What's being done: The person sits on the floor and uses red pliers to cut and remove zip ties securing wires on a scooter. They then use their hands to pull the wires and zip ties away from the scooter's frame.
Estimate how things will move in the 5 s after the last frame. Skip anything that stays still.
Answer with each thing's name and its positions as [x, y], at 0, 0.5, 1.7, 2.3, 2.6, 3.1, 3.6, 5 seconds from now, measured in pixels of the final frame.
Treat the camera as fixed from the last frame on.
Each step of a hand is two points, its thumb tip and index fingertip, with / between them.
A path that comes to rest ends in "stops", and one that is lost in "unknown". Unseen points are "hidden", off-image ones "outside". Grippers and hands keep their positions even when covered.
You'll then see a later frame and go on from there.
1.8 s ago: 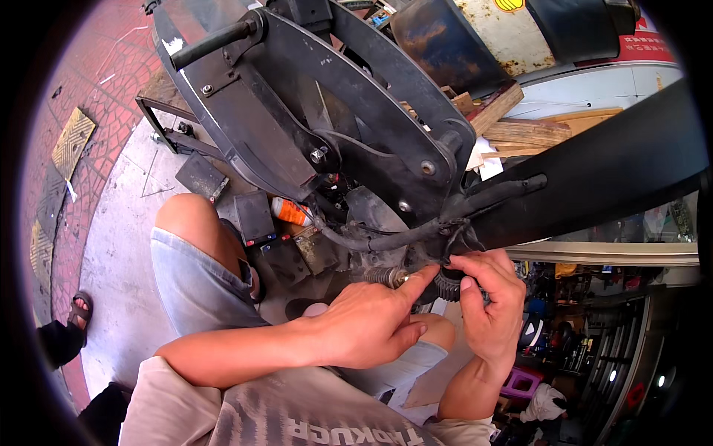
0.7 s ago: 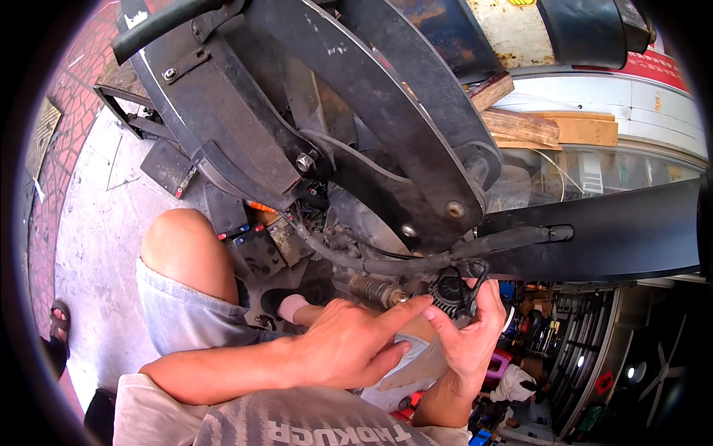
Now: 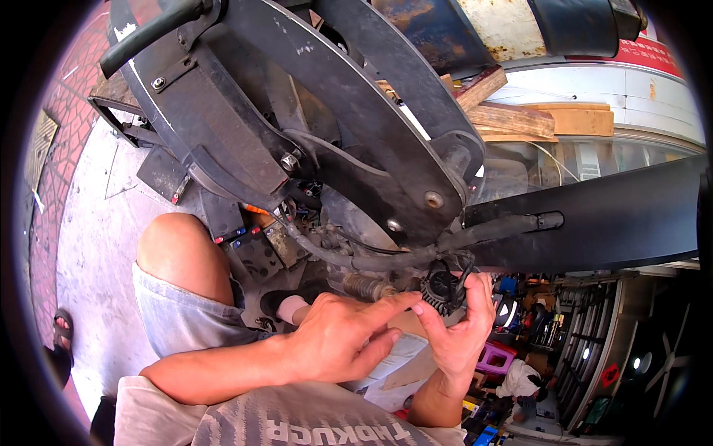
slim metal file with orange handle: hidden hidden hidden [234, 313] [234, 313] [234, 307] [219, 287] hidden
left hand: [392, 336]/[414, 293] [387, 328]/[407, 294] [282, 315]/[282, 295] [245, 382]/[246, 371] [232, 373]/[226, 364] [229, 321]/[218, 311] [211, 299]/[198, 294] [509, 385]/[498, 384]
right hand: [410, 303]/[449, 275] [409, 300]/[447, 272] [451, 268]/[449, 262] [400, 357]/[395, 353] [395, 392]/[391, 386] [366, 412]/[367, 408] [349, 386]/[355, 381] [490, 367]/[483, 369]

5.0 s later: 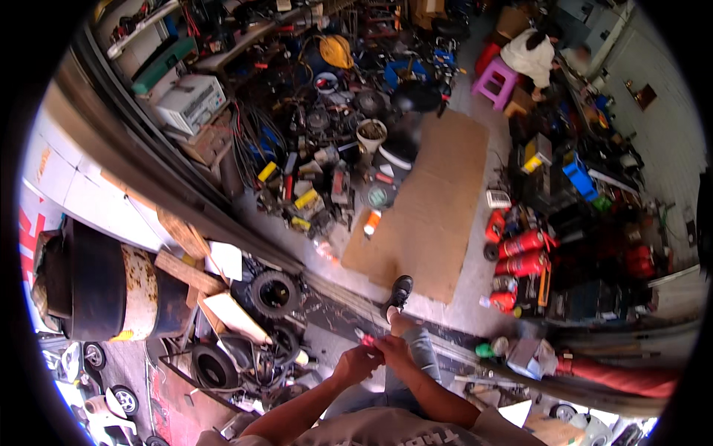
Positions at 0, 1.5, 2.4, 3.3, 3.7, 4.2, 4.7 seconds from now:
slim metal file with orange handle: hidden [224, 93] [183, 130] [184, 126] [194, 121] [210, 110] [226, 90]
left hand: [380, 358]/[378, 359] [220, 83]/[203, 76] [174, 95]/[175, 90] [181, 92]/[168, 78] [186, 92]/[176, 86] [198, 90]/[190, 87] [214, 84]/[206, 83]
right hand: [373, 341]/[371, 347] [296, 109]/[297, 115] [263, 126]/[262, 117] [249, 124]/[253, 122] [265, 122]/[265, 122] [305, 114]/[306, 118] [261, 95]/[265, 94]

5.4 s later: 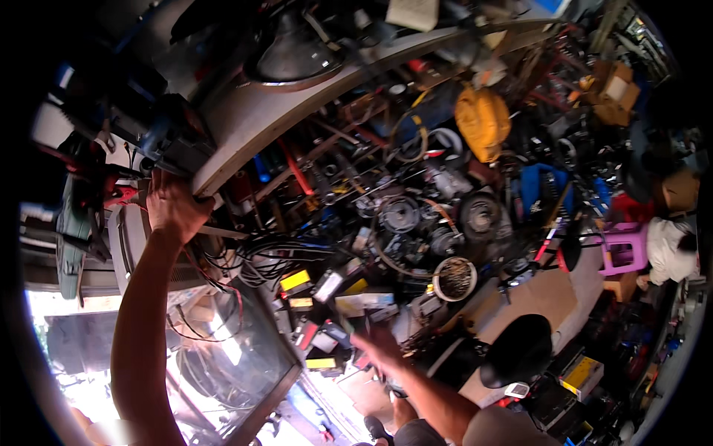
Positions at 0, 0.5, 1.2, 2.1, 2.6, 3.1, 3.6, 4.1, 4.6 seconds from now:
black-handled scissors: [359, 334] [463, 412] outside outside outside outside outside outside outside
slim metal file with orange handle: [218, 232] hidden hidden outside outside outside [284, 435] hidden hidden
left hand: [209, 197]/[187, 173] [381, 341]/[370, 330] outside outside outside outside [287, 438]/[285, 434] outside outside
right hand: [351, 337]/[359, 344] [455, 417]/[457, 419] outside outside outside outside outside outside outside

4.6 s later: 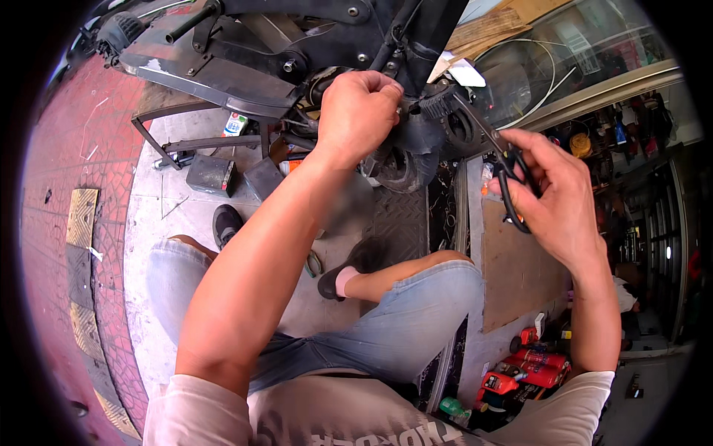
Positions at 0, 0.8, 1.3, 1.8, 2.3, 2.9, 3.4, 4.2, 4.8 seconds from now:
black-handled scissors: [498, 159] [498, 99] [481, 69] [467, 68] [465, 70] [467, 70] [463, 68] [465, 67] [468, 71]
right hand: [501, 183]/[500, 137] [505, 110]/[499, 102] [510, 81]/[482, 51] [488, 84]/[458, 69] [489, 83]/[459, 69] [487, 82]/[460, 71] [486, 80]/[459, 67] [489, 76]/[460, 66] [485, 84]/[461, 68]

